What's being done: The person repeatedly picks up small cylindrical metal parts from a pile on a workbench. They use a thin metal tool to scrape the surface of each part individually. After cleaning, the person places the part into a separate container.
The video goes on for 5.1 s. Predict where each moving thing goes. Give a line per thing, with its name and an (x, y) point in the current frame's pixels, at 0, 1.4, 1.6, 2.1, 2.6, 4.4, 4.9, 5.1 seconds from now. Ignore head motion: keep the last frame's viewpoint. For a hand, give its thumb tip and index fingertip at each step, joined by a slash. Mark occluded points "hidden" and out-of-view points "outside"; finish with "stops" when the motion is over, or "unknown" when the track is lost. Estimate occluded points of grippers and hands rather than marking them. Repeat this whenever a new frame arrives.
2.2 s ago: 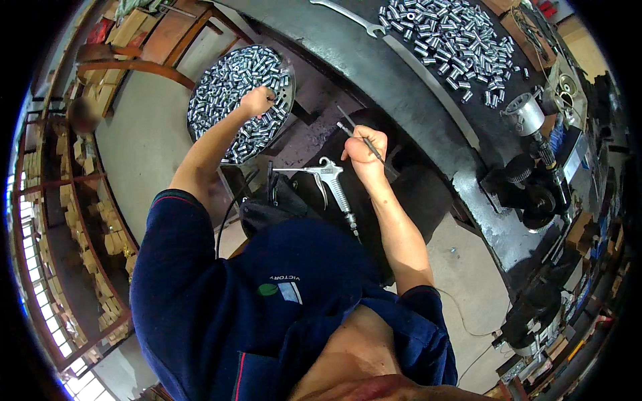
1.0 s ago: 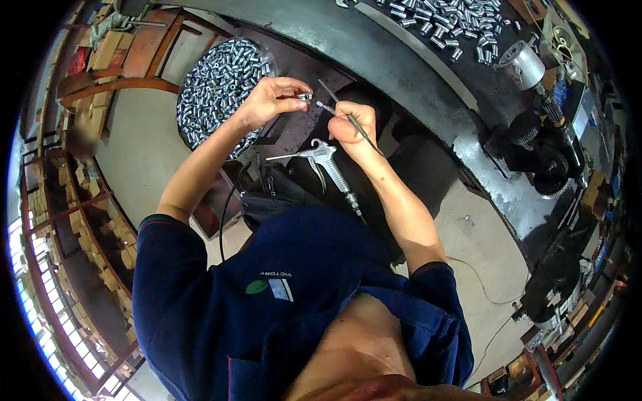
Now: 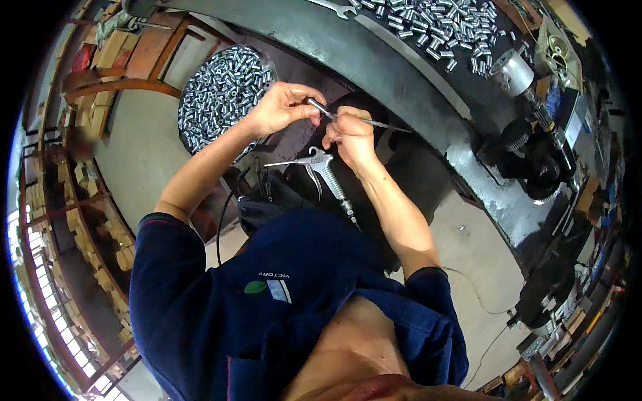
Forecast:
thin metal file: (365, 121) (343, 125) (352, 119) (348, 125) (348, 125) (350, 131) (357, 124) (342, 126)
short metal gauge rod: (329, 115) (323, 120) (333, 114) (327, 118) (327, 118) (320, 126) (329, 114) (321, 120)
small cylindrical metal part: (314, 103) outside hidden hidden hidden hidden hidden hidden
small cylindrical metal part: hidden hidden hidden hidden (267, 102) (292, 96) (283, 56) outside
left hand: (316, 108)/(323, 101) outside outside (274, 100)/(266, 102) (272, 100)/(270, 101) (292, 102)/(299, 90) (290, 63)/(292, 52) outside
right hand: (339, 124)/(348, 133) (330, 130)/(338, 139) (338, 127)/(344, 137) (336, 131)/(343, 139) (334, 131)/(342, 139) (329, 137)/(339, 146) (336, 129)/(344, 139) (327, 129)/(337, 138)

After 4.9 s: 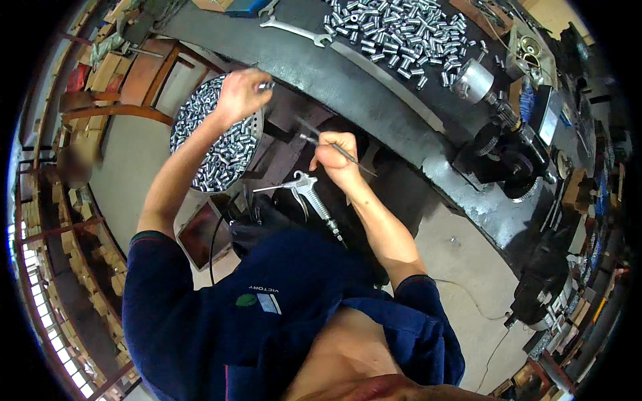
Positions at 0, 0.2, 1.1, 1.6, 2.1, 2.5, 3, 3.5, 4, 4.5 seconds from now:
thin metal file: (336, 146) (323, 150) (325, 149) (330, 145) (329, 148) (327, 151) (336, 147) (331, 153) (330, 152) (326, 147)
small cylindrical metal part: (266, 86) (342, 11) hidden hidden hidden hidden hidden hidden hidden hidden
small cylindrical metal part: hidden hidden (252, 122) (281, 126) (293, 139) (300, 139) (299, 130) (275, 118) (288, 128) (310, 56)
left hand: (272, 93)/(274, 82) (343, 18)/(343, 9) (250, 126)/(251, 119) (279, 129)/(282, 121) (291, 130)/(294, 136) (298, 129)/(300, 134) (305, 131)/(309, 132) (274, 122)/(279, 112) (286, 131)/(293, 122) (313, 61)/(313, 50)

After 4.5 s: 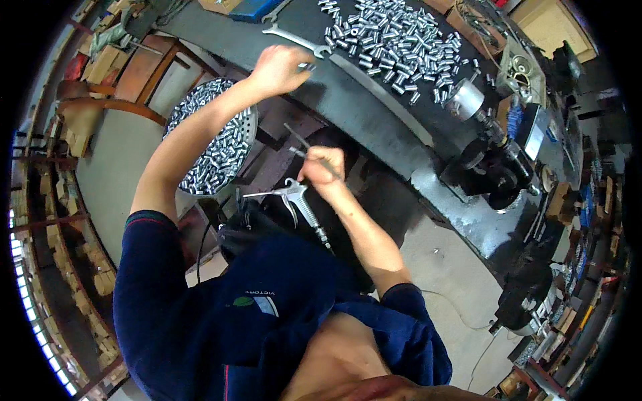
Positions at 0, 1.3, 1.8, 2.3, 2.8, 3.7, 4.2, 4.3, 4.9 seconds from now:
short metal gauge rod: (299, 153) (302, 153) (301, 152) (300, 152) (292, 157) (299, 152) (285, 159) (284, 158) (293, 155)
small cylindrical metal part: hidden hidden (230, 133) (232, 136) (273, 149) (264, 129) (277, 143) (277, 153) (354, 2)
left hand: (309, 71)/(310, 60) (234, 133)/(230, 130) (227, 141)/(231, 132) (231, 139)/(229, 136) (268, 137)/(276, 147) (273, 137)/(274, 132) (272, 148)/(280, 137) (275, 151)/(286, 140) (358, 13)/(359, 4)
right hand: (307, 164)/(317, 172) (308, 163)/(317, 171) (307, 162)/(316, 170) (306, 163)/(316, 171) (297, 170)/(310, 171) (305, 167)/(312, 174) (293, 170)/(302, 177) (291, 169)/(300, 175) (300, 165)/(310, 171)

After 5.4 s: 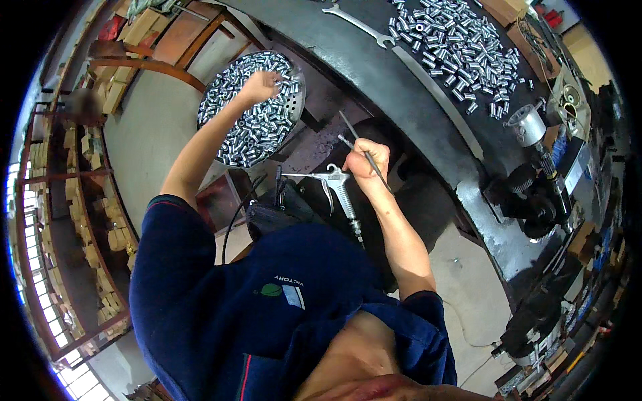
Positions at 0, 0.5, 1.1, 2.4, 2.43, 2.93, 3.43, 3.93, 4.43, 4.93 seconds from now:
thin metal file: (365, 151) (366, 151) (366, 151) (372, 147) (371, 149) (392, 150) (377, 154) (371, 151) (362, 148) (364, 149)
short metal gauge rod: (347, 142) (350, 143) (348, 141) (358, 138) (358, 138) (359, 135) (352, 143) (346, 138) stops
small cylindrical metal part: hidden hidden (292, 88) (350, 130) (351, 131) (340, 111) (321, 107) (335, 112) (425, 12) hidden
left hand: (276, 88)/(280, 79) (278, 100)/(274, 98) (302, 93)/(302, 95) (349, 126)/(350, 125) (350, 126)/(351, 126) (343, 120)/(347, 114) (320, 113)/(324, 104) (328, 112)/(338, 104) (427, 25)/(424, 13) (269, 76)/(272, 63)
right hand: (354, 156)/(359, 164) (355, 156)/(360, 163) (353, 154)/(358, 160) (354, 146)/(362, 157) (354, 147)/(362, 157) (365, 146)/(370, 156) (358, 156)/(368, 168) (353, 150)/(361, 161) (350, 148)/(355, 156) (348, 149)/(353, 155)

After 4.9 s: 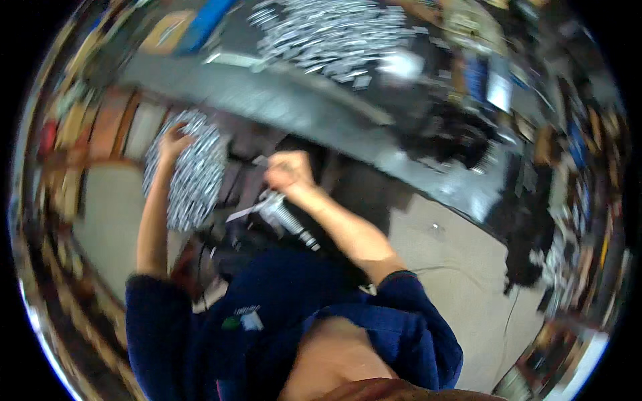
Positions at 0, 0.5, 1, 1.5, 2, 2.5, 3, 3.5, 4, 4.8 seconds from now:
small cylindrical metal part: hidden hidden hidden (212, 147) (247, 160) (261, 164) (248, 149) (239, 152) (220, 118) hidden
left hand: (189, 136)/(187, 123) (206, 153)/(202, 152) (212, 153)/(209, 150) (209, 152)/(207, 150) (241, 152)/(249, 156) (260, 158)/(261, 158) (251, 155)/(254, 150) (243, 157)/(245, 147) (226, 123)/(225, 113) (202, 145)/(202, 137)

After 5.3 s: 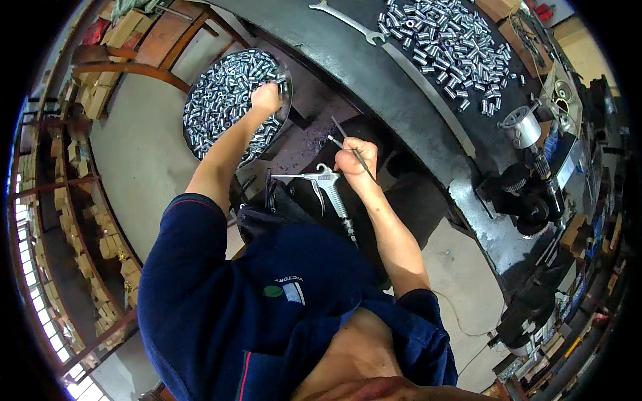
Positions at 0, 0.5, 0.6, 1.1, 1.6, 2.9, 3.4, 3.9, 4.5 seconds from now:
thin metal file: (354, 150) (353, 150) (355, 149) (355, 150) (362, 146) (380, 145) (366, 147) stops
short metal gauge rod: (336, 141) (333, 140) (336, 138) (341, 138) (344, 134) (355, 133) (345, 136) stops
small cylindrical metal part: hidden (294, 105) (307, 113) (330, 129) (329, 118) (292, 95) (322, 87) (361, 49) hidden
left hand: (277, 97)/(271, 93) (288, 94)/(300, 100) (300, 99)/(310, 107) (330, 122)/(333, 125) (335, 124)/(339, 120) (302, 102)/(297, 96) (316, 83)/(324, 82) (374, 61)/(370, 53) (350, 7)/outside
right hand: (340, 154)/(348, 161) (337, 153)/(346, 160) (339, 152)/(347, 158) (340, 151)/(351, 157) (347, 148)/(353, 156) (359, 147)/(366, 160) (350, 148)/(360, 161) (348, 145)/(357, 157) (354, 147)/(363, 159)

